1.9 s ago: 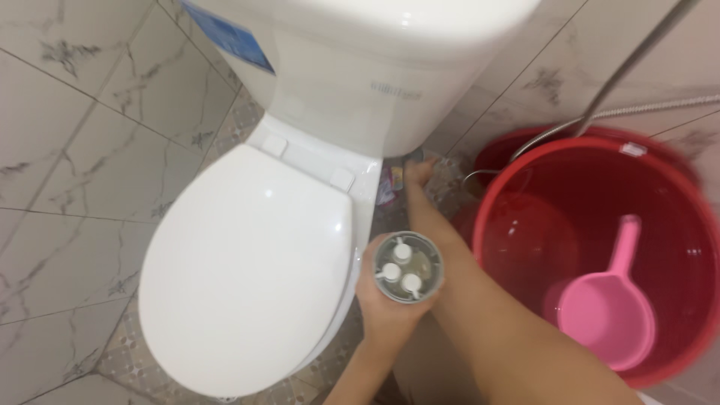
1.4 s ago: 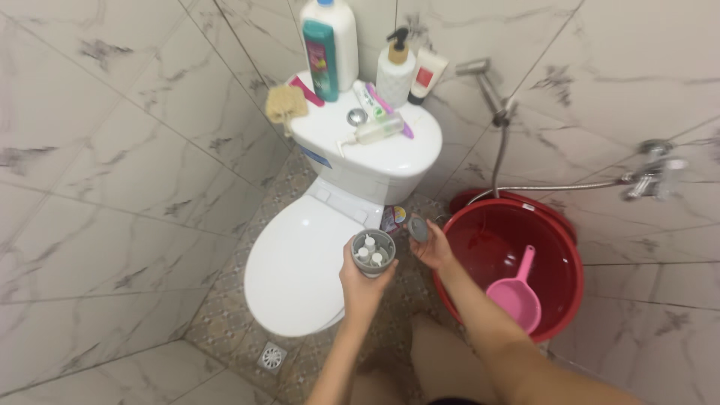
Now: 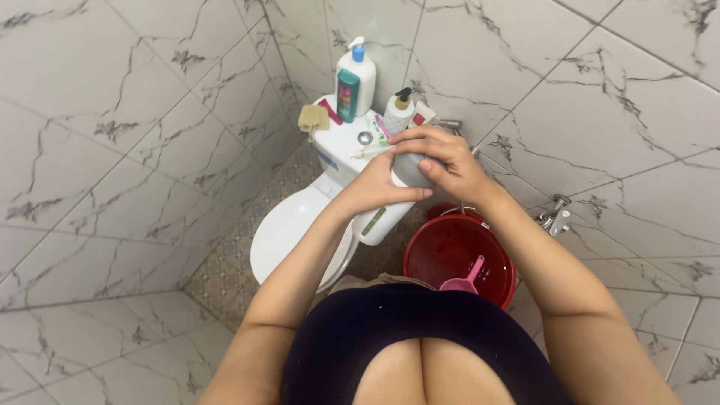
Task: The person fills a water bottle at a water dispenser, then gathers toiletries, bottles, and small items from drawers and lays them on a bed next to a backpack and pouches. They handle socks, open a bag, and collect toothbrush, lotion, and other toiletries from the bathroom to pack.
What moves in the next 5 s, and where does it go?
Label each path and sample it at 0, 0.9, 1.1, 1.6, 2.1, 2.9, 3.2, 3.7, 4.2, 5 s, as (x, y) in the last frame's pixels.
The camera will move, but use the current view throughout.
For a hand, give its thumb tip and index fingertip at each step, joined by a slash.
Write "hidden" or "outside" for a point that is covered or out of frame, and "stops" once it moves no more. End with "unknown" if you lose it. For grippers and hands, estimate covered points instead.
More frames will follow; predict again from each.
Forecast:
white travel dispenser bottle: (386, 214) (387, 186) (374, 169) (334, 164) (312, 191) (317, 173) (333, 163) (291, 197) (277, 218) (302, 186)
grey round cap: (413, 168) (403, 143) (384, 132) (297, 141) (275, 172) (278, 153) (305, 133) (260, 171) (247, 198) (275, 160)
teal shampoo bottle: (348, 96) (348, 96) (348, 96) (348, 96) (348, 96) (356, 91) (348, 141) (307, 178) (288, 199) (319, 170)
small clear pump bottle: (372, 152) (372, 152) (372, 152) (372, 152) (372, 152) (372, 152) (372, 152) (368, 143) (341, 195) (339, 168)
left hand: (429, 191)/(422, 151) (415, 165)/(405, 129) (399, 150)/(381, 124) (307, 145)/(310, 140) (286, 177)/(295, 168) (288, 162)/(305, 151) (314, 151)/(327, 136) (266, 189)/(284, 170) (257, 213)/(264, 194) (281, 180)/(293, 159)
right hand: (420, 161)/(397, 150) (398, 137)/(388, 131) (393, 111)/(378, 108) (373, 114)/(372, 104) (366, 44)/(366, 19) (363, 99)/(382, 84) (385, 149)/(381, 148) (377, 157)/(373, 140) (346, 207)/(355, 205) (377, 145)/(395, 128)

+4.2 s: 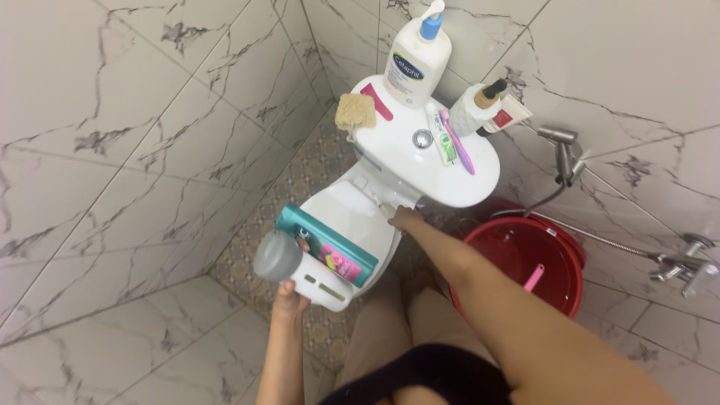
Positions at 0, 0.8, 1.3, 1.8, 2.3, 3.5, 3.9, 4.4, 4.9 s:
white travel dispenser bottle: (318, 282) (352, 247) (354, 245) (354, 237) (375, 271) (315, 245) (296, 238) (266, 274) (297, 271)
grey round cap: (278, 256) (314, 211) (327, 197) (330, 182) (362, 204) (288, 181) (262, 182) (228, 224) (269, 214)
teal shampoo bottle: (328, 246) (373, 215) (383, 221) (390, 220) (420, 257) (353, 227) (328, 220) (295, 252) (334, 250)
small clear pump bottle: (384, 207) (386, 190) stops
toothpaste tube and pink toothbrush: (448, 136) (452, 133) (453, 150) (433, 190) (463, 275) (369, 212) (338, 186) (301, 224) (330, 231)
white Cetaphil pump bottle: (416, 62) (416, 62) (416, 62) (416, 62) (416, 62) (417, 62) (414, 57) (416, 72) (463, 152)
left hand: (293, 285)/(299, 242) (326, 247)/(337, 202) (326, 230)/(353, 197) (325, 215)/(360, 190) (343, 243)/(406, 209) (267, 222)/(349, 160) (245, 223)/(316, 161) (210, 267)/(281, 197) (254, 251)/(312, 202)
right hand: (389, 220)/(399, 215) (439, 158)/(468, 137) (445, 165)/(462, 161) (426, 199)/(421, 193) (447, 231)/(442, 209) (420, 78)/(465, 36) (403, 71)/(445, 33) (405, 90)/(448, 52) (453, 179)/(502, 142)

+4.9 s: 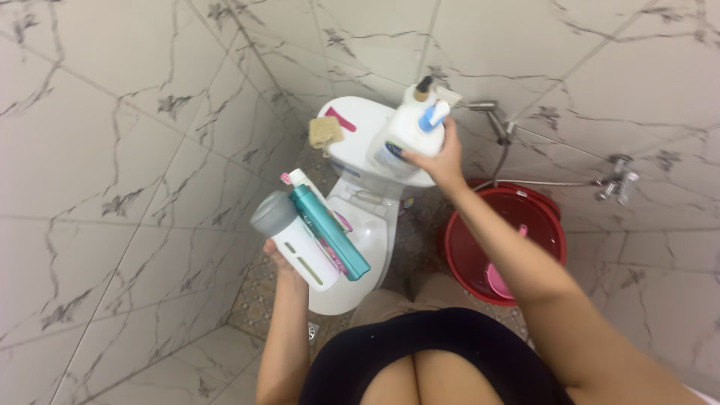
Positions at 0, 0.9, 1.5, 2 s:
white travel dispenser bottle: (305, 253) (610, 375) outside outside
grey round cap: (273, 214) (653, 331) outside outside
teal shampoo bottle: (330, 233) (652, 399) outside outside
toothpaste tube and pink toothbrush: (319, 202) (694, 345) outside outside
white Cetaphil pump bottle: (411, 138) outside outside outside
left hand: (268, 243)/(303, 200) (626, 335)/(649, 347) outside outside
right hand: (404, 155)/(431, 120) outside outside outside

